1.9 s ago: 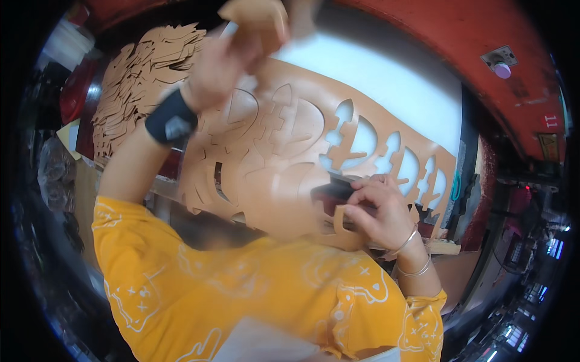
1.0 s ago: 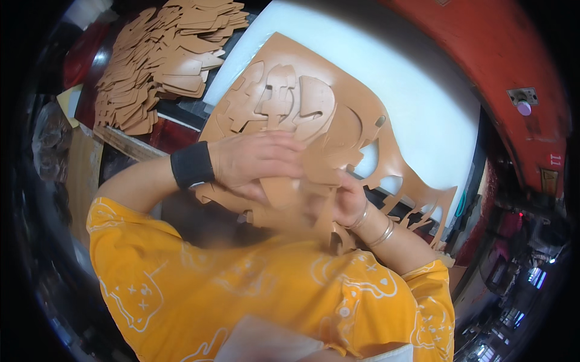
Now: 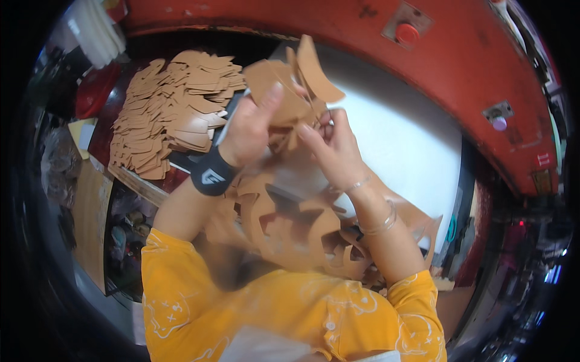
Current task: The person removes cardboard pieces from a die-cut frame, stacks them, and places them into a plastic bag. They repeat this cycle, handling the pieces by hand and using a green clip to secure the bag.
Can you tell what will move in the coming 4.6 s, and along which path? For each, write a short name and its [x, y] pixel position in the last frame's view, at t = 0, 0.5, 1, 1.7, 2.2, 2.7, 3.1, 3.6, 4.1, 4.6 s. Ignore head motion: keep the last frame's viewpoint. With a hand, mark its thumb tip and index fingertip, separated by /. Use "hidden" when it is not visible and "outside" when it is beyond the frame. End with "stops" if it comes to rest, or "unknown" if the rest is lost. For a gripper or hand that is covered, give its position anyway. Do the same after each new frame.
perforated tan sheet: [313, 217] [313, 217] [313, 217] [300, 195] [296, 202] [320, 200] [312, 190] [330, 220] stops
stack of tan cut-out pieces: [290, 95] [345, 123] [347, 129] [220, 153] [222, 179] [221, 180] [185, 28] [315, 93] [356, 165] [386, 177]
left hand: [276, 85]/[299, 90] [340, 140]/[341, 124] [333, 126]/[333, 114] [220, 186]/[223, 176] [212, 224]/[221, 214] [209, 214]/[218, 203] [135, 16]/[153, 5] [313, 91]/[321, 95] [361, 146]/[362, 150] [383, 200]/[396, 182]
right hand: [301, 127]/[317, 123] [332, 143]/[327, 120] [330, 146]/[333, 128] [273, 250]/[281, 242] [245, 204]/[245, 223] [252, 186]/[253, 208] [247, 243]/[245, 237] [417, 119]/[421, 86] [385, 167]/[405, 132] [385, 206]/[406, 189]

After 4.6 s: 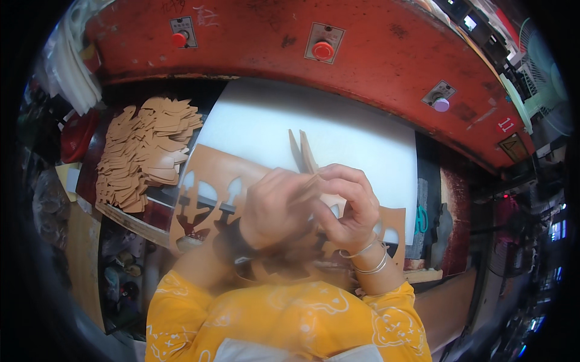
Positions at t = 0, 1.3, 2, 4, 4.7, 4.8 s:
stack of tan cut-out pieces: [306, 176] [305, 175] [370, 148] [259, 139] [322, 174] [319, 175]
left hand: [312, 198]/[317, 179] [294, 188]/[308, 174] [316, 155]/[303, 116] [276, 156]/[283, 145] [310, 187]/[321, 177] [311, 188]/[321, 181]
right hand: [312, 202]/[320, 182] [319, 194]/[319, 160] [392, 164]/[377, 137] [307, 160]/[312, 140] [338, 183]/[353, 166] [335, 187]/[347, 169]

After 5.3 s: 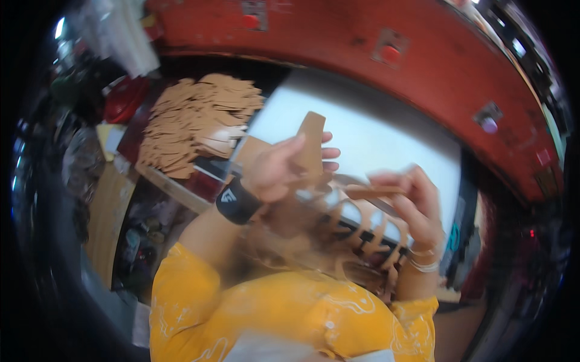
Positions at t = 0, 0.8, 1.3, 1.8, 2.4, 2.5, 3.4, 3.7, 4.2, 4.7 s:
perforated tan sheet: [331, 217] [331, 217] [331, 217] [331, 217] [331, 217] [331, 217] [331, 217] [326, 213] [358, 182] [341, 203]
stack of tan cut-out pieces: [308, 149] [212, 93] hidden hidden hidden hidden hidden hidden hidden hidden
tan cut-out with crescent lobe: [372, 192] [376, 202] [374, 184] [377, 251] [289, 147] [263, 130] [233, 155] [226, 161] [253, 100] [186, 87]
small tan offcut: hidden hidden hidden [400, 218] [474, 254] [474, 250] [464, 218] stops
left hand: [299, 132]/[324, 136] [212, 102]/[216, 84] [354, 193]/[358, 190] [388, 244]/[378, 246] [271, 136]/[278, 134] [246, 113]/[252, 108] [213, 155]/[210, 142] [229, 183]/[220, 180] [243, 124]/[238, 126] [220, 113]/[206, 96]
right hand: [393, 196]/[399, 191] [399, 176]/[406, 176] [406, 164]/[404, 164] [417, 221]/[412, 218] [479, 258]/[474, 259] [478, 253]/[474, 254] [446, 260]/[454, 252] [436, 258]/[446, 248] [483, 231]/[485, 222] [457, 266]/[469, 261]

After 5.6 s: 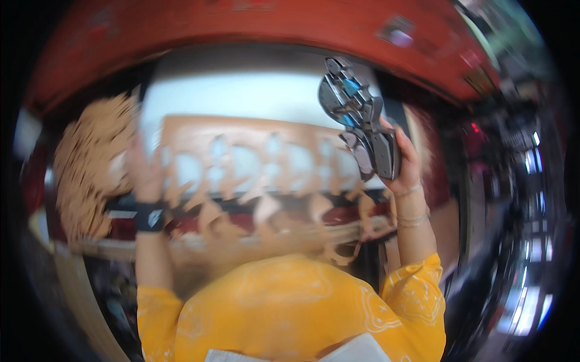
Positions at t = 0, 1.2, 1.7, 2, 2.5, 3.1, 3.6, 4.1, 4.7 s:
perforated tan sheet: [267, 172] [267, 172] [267, 172] [267, 172] [267, 172] [270, 168] [274, 174] [234, 183] [234, 183]
dark metal cutting die: [358, 118] [189, 112] [186, 114] [189, 116] [189, 116] hidden hidden [176, 111] [212, 72]
tan cut-out with crescent lobe: hidden [138, 124] [112, 125] [148, 198] [179, 220] [179, 219] [180, 219] [61, 196] hidden
left hand: [156, 148]/[140, 131] [174, 150]/[165, 135] [144, 146]/[126, 126] [164, 218]/[162, 210] [206, 234]/[198, 236] [204, 230]/[199, 231] [204, 230]/[198, 232] [92, 210]/[81, 196] [163, 153]/[151, 139]
right hand: [400, 131]/[374, 117] [220, 148]/[213, 104] [217, 149]/[211, 105] [302, 102]/[301, 80] [455, 109]/[443, 112] [350, 223]/[360, 212] [352, 230]/[362, 216] [199, 149]/[191, 109] [222, 104]/[217, 81]

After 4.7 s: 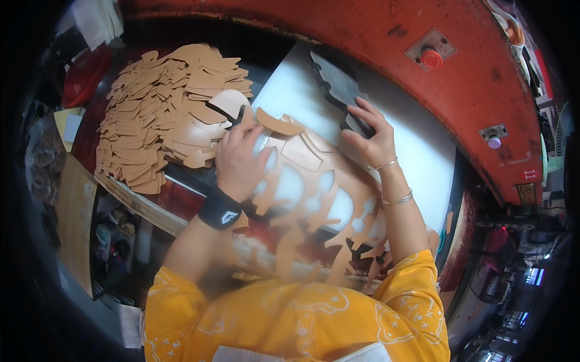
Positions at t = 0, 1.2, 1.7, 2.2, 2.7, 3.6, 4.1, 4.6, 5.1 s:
perforated tan sheet: [331, 199] [331, 199] [331, 199] [331, 199] [331, 199] [350, 253] [366, 343] outside outside
dark metal cutting die: [343, 92] [351, 109] stops
tan cut-out with crescent lobe: [267, 122] [266, 119] [305, 104] [337, 195] [327, 206] [238, 178] [428, 204] [413, 281] [369, 339]
left hand: [265, 147]/[258, 126] [260, 127]/[257, 108] [294, 122]/[291, 102] [319, 193]/[318, 183] [312, 218]/[325, 206] [210, 166]/[224, 138] [458, 185]/[471, 165] [437, 277]/[446, 269] [386, 341]/[393, 335]
right hand: [346, 134]/[349, 108] [284, 137]/[298, 118] [327, 84]/[332, 86] [435, 126]/[430, 134] [322, 229]/[333, 202] [363, 247]/[374, 232] outside outside outside

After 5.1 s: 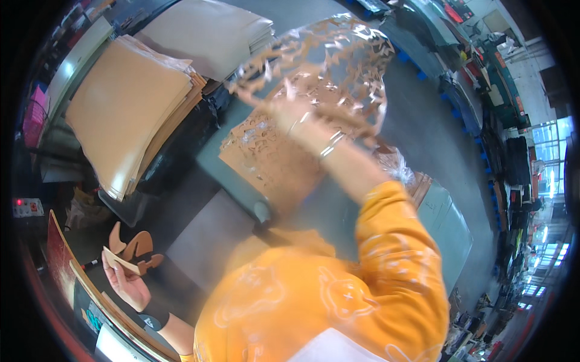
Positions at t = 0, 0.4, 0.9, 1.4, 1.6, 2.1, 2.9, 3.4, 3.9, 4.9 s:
perforated tan sheet: [317, 72] [291, 124] hidden hidden hidden hidden hidden hidden hidden hidden
tan cut-out with crescent lobe: [131, 252] [150, 295] outside outside outside outside outside outside outside outside
left hand: [111, 266]/[103, 252] [136, 311]/[132, 304] outside outside outside outside outside outside outside outside
right hand: [300, 114]/[303, 106] [231, 251]/[228, 245] outside outside outside outside outside outside outside outside

